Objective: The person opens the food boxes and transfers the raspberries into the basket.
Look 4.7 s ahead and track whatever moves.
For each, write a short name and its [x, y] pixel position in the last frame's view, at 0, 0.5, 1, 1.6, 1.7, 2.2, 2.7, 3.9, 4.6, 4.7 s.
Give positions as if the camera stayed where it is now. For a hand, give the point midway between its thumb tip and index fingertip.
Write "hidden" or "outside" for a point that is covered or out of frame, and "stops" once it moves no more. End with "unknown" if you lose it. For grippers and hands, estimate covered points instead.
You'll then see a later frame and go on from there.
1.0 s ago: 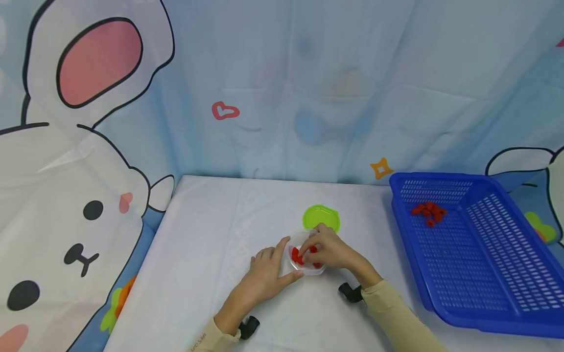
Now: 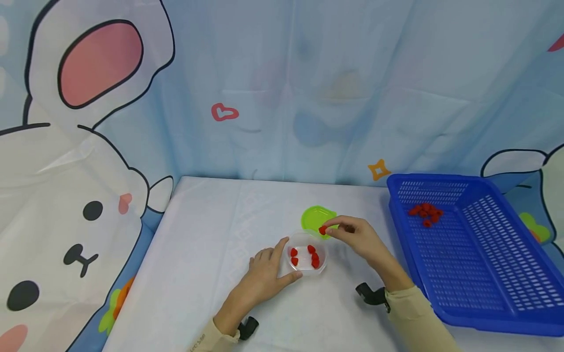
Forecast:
red raspberry: [323, 230] [370, 204] [419, 199] [419, 215] [419, 214] hidden hidden hidden hidden hidden
right hand: [340, 227] [386, 202] [432, 196] [433, 212] [433, 211] [422, 198] [401, 206] [319, 244] [313, 256] [313, 257]

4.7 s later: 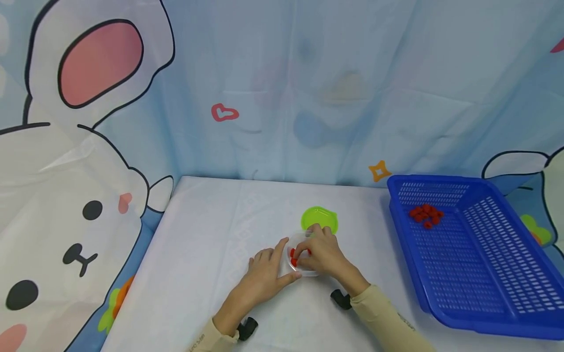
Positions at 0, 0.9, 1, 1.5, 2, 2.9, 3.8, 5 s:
red raspberry: [294, 261] [308, 246] [310, 244] [331, 230] [394, 202] [430, 218] hidden hidden
right hand: [312, 258] [326, 244] [329, 242] [350, 229] [409, 201] [446, 214] [366, 215] [312, 250]

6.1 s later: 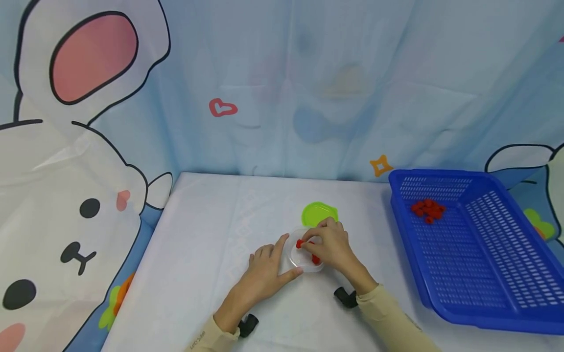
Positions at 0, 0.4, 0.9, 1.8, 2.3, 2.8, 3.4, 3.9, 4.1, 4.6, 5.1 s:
red raspberry: [300, 243] [318, 233] [394, 199] hidden hidden hidden hidden hidden hidden hidden hidden
right hand: [317, 243] [336, 233] [409, 200] unknown

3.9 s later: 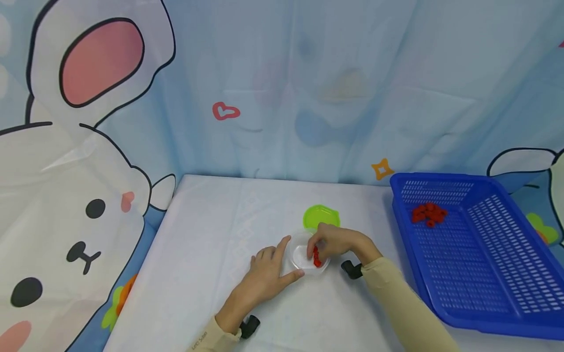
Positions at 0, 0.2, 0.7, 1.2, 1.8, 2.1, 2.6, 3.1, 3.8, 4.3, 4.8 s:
red raspberry: [317, 263] [317, 263] [316, 263] [315, 263] [308, 251] [311, 243] [340, 227] [425, 200] [439, 218] [449, 229] [449, 229]
right hand: [330, 256] [331, 258] [331, 259] [331, 259] [324, 248] [328, 240] [357, 226] [435, 199] unknown

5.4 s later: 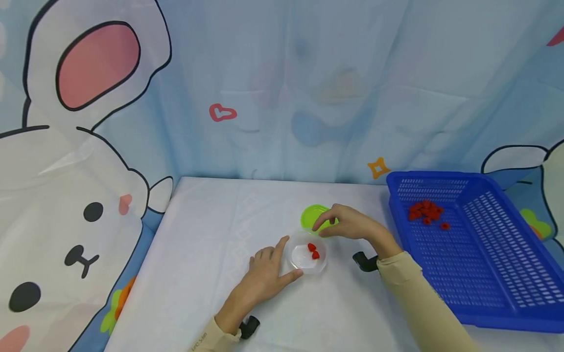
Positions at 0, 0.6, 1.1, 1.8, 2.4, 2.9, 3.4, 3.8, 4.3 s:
red raspberry: [316, 255] [316, 255] [315, 256] [306, 253] [308, 247] [324, 228] [394, 198] [436, 196] [441, 216]
right hand: [332, 232] [329, 253] [330, 253] [323, 251] [324, 243] [340, 225] [406, 196] [446, 194] [458, 211]

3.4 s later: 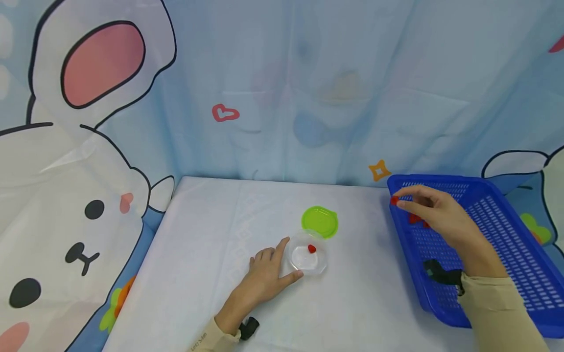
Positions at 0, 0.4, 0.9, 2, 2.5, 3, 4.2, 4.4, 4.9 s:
red raspberry: [395, 200] [436, 199] [442, 219] hidden [441, 226] stops
right hand: [407, 199] [446, 197] [458, 215] [398, 203] [350, 217] [326, 240] [321, 248] [320, 248] [327, 241]

